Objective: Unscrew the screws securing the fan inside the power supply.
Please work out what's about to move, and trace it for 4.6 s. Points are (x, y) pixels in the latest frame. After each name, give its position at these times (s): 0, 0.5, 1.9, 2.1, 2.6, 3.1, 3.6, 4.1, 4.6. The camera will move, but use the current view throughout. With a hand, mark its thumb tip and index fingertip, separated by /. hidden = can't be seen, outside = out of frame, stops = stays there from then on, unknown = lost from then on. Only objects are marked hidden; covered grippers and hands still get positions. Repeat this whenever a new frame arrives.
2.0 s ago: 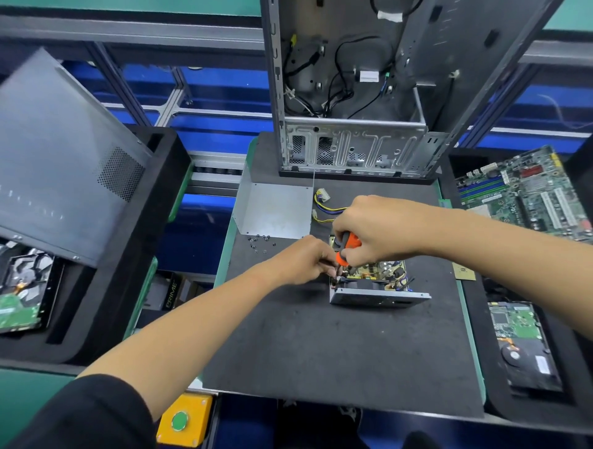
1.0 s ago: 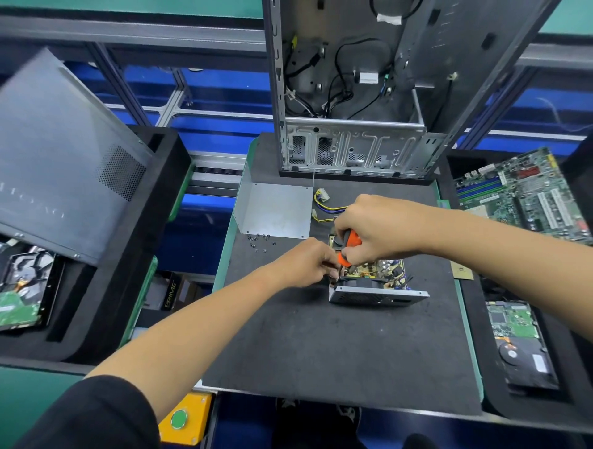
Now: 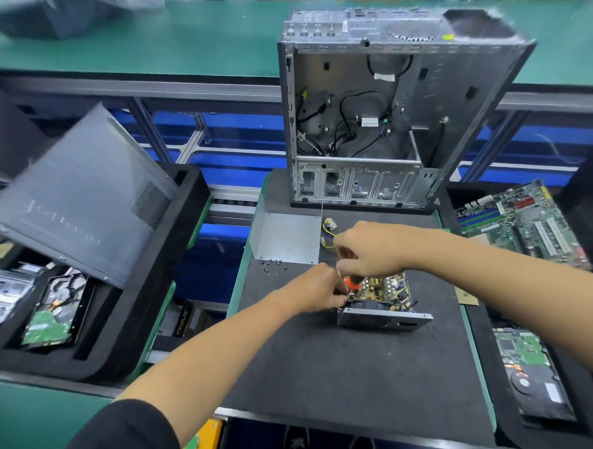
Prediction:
left hand: (341, 293)/(336, 296) (332, 303)/(337, 307) (333, 309)/(340, 307) (331, 309)/(340, 308) (329, 307)/(338, 308) (328, 306)/(339, 309) (327, 306)/(338, 308) (329, 305)/(338, 308) (330, 309)/(339, 307)
right hand: (332, 264)/(347, 259) (344, 278)/(344, 263) (363, 270)/(352, 272) (348, 257)/(356, 254) (343, 266)/(347, 264) (342, 258)/(351, 253) (344, 257)/(362, 255) (340, 257)/(366, 261) (347, 260)/(365, 265)

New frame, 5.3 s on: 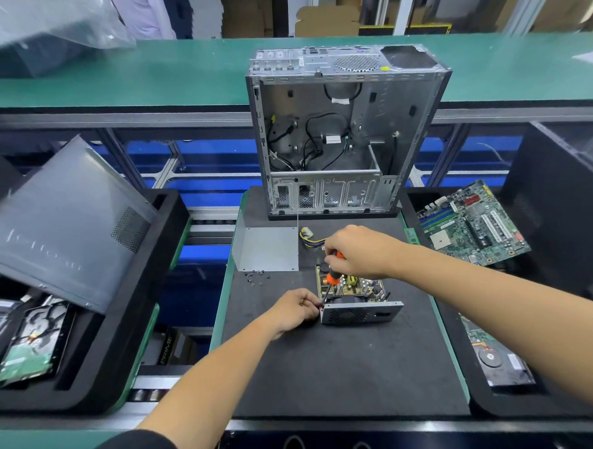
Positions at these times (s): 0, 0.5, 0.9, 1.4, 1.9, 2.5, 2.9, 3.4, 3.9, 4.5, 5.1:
orange and black screwdriver: (333, 279) (332, 278) (331, 275) (329, 275) (328, 270) (313, 271) (325, 271) (330, 269) (343, 263) (397, 262) (408, 259)
left hand: (308, 312)/(318, 306) (313, 311)/(318, 305) (313, 313)/(317, 303) (318, 307)/(319, 306) (307, 306)/(317, 305) (247, 264)/(256, 265) (252, 272)/(258, 274) (252, 272)/(264, 274) (322, 275)/(328, 276) (369, 270)/(375, 269) (386, 283)/(394, 287)
right hand: (329, 255)/(340, 260) (328, 256)/(337, 261) (328, 253)/(336, 259) (327, 250)/(334, 256) (324, 247)/(333, 252) (311, 260)/(314, 249) (321, 258)/(322, 247) (328, 256)/(330, 247) (334, 252)/(343, 238) (388, 249)/(394, 240) (404, 247)/(411, 240)

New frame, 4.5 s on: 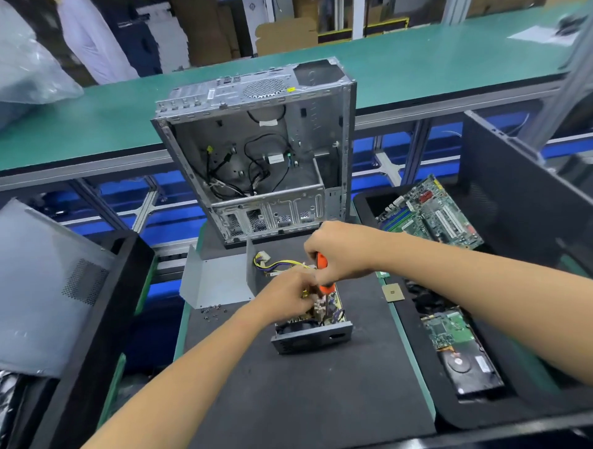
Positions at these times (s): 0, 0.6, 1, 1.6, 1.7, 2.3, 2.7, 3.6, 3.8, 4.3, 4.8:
orange and black screwdriver: (326, 287) (341, 281) (341, 269) (346, 283) (347, 284) (346, 288) (345, 290) (345, 292) (346, 294) (340, 299) (338, 297)
left hand: (312, 295)/(319, 292) (334, 304)/(346, 305) (336, 305)/(336, 311) (348, 299)/(345, 288) (348, 300)/(345, 295) (347, 308)/(342, 303) (345, 307)/(342, 298) (348, 308)/(342, 297) (348, 311)/(339, 306) (332, 309)/(340, 311) (332, 306)/(334, 303)
right hand: (315, 275)/(321, 264) (336, 269)/(343, 260) (332, 253)/(343, 245) (336, 268)/(346, 260) (335, 269)/(346, 261) (337, 275)/(346, 267) (338, 275)/(345, 266) (337, 270)/(351, 267) (328, 267)/(360, 277) (344, 286)/(337, 290) (346, 282)/(329, 276)

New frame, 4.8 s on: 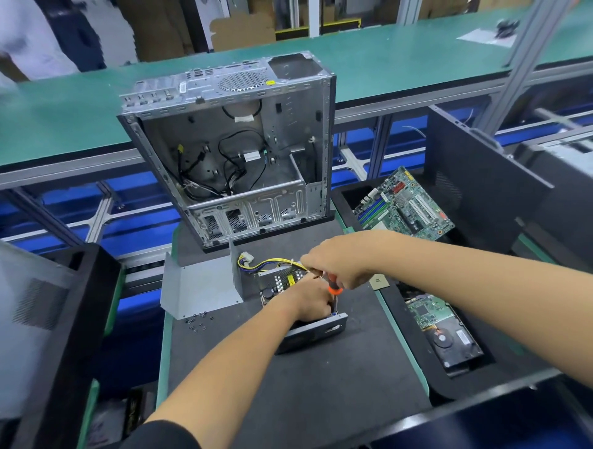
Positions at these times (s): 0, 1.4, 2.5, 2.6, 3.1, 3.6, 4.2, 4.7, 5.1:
orange and black screwdriver: (335, 289) (335, 289) (340, 287) (339, 287) (338, 288) (337, 288) (341, 292) (345, 288) (347, 290)
left hand: (325, 299)/(326, 297) (327, 301)/(323, 299) (326, 300)/(325, 307) (327, 300)/(324, 306) (326, 301)/(322, 305) (328, 301)/(328, 303) (326, 302)/(330, 299) (327, 299)/(330, 299) (333, 301)/(336, 306)
right hand: (341, 273)/(325, 269) (342, 279)/(327, 276) (323, 262)/(331, 256) (329, 274)/(326, 264) (333, 271)/(330, 265) (334, 271)/(329, 268) (346, 280)/(331, 280) (351, 275)/(339, 279) (347, 278)/(342, 278)

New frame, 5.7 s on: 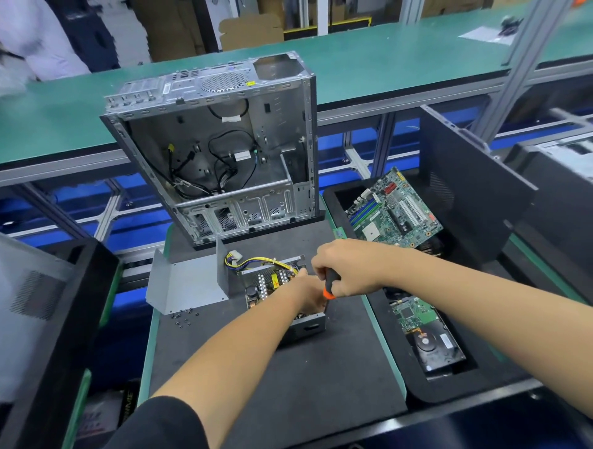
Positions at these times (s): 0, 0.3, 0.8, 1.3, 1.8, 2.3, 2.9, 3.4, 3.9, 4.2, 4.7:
orange and black screwdriver: (329, 293) (332, 295) (333, 296) (335, 295) (335, 294) (337, 295) (333, 284) (263, 228) (202, 272) (208, 276) (200, 276)
left hand: (316, 293)/(314, 300) (321, 290)/(320, 291) (318, 298)/(321, 305) (319, 304)/(320, 308) (325, 301)/(324, 291) (326, 306)/(326, 295) (314, 269)/(320, 271) (213, 239)/(217, 241) (160, 328)/(171, 328) (164, 335)/(174, 333) (148, 293)/(152, 292)
right hand: (332, 284)/(324, 276) (334, 285)/(327, 276) (335, 282)/(326, 276) (336, 282)/(330, 276) (336, 280)/(330, 273) (340, 284)/(335, 276) (330, 280)/(341, 264) (273, 250)/(279, 230) (214, 290)/(212, 270) (222, 292)/(221, 275) (222, 289)/(216, 274)

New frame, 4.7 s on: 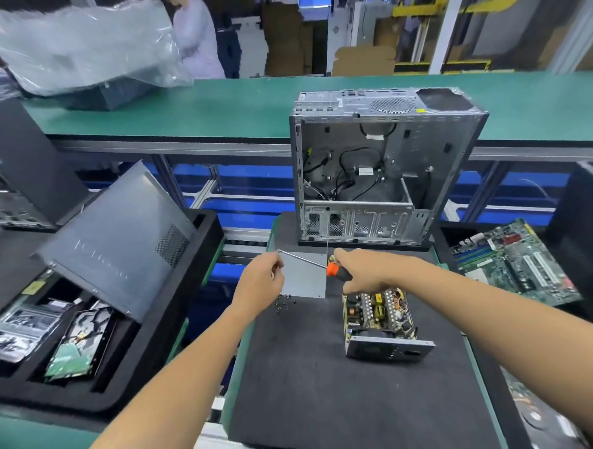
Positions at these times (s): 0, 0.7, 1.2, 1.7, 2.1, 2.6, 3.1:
orange and black screwdriver: (332, 268) (381, 272) (396, 283) (411, 285) (413, 301) (412, 305) (411, 305)
left hand: (275, 270)/(280, 270) (348, 268)/(343, 278) (380, 288)/(371, 291) (380, 308)/(379, 313) (398, 313)/(391, 311) (404, 321)/(391, 316) (404, 322)/(390, 317)
right hand: (346, 286)/(349, 271) (401, 283)/(400, 270) (398, 281)/(401, 269) (405, 276)/(414, 267) (410, 294)/(417, 284) (409, 298)/(420, 287) (407, 299)/(418, 288)

